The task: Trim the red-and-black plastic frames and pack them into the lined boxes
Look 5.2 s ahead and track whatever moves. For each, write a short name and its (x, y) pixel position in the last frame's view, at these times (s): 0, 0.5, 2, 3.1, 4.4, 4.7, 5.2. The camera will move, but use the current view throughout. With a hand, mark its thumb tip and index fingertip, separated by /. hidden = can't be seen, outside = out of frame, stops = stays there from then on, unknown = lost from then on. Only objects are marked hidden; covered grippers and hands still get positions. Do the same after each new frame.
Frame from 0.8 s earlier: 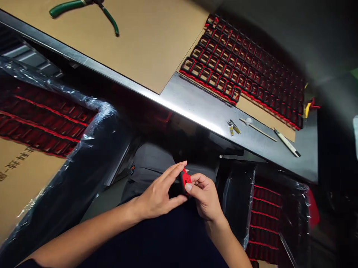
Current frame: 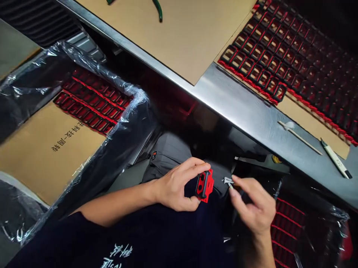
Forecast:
red-and-black plastic frame: (205, 185) (209, 192) (197, 180) (198, 181) stops
metal nail clipper with yellow trim: (229, 183) (223, 202) (253, 153) (273, 119) stops
left hand: (196, 196)/(215, 166) (199, 200)/(222, 173) (198, 198)/(204, 170) (199, 198)/(201, 170) (200, 202)/(198, 171) (199, 201)/(200, 171) (198, 200)/(202, 172)
right hand: (234, 186)/(233, 178) (215, 206)/(212, 206) (245, 158)/(252, 154) (211, 183)/(203, 186) (204, 190)/(198, 179) stops

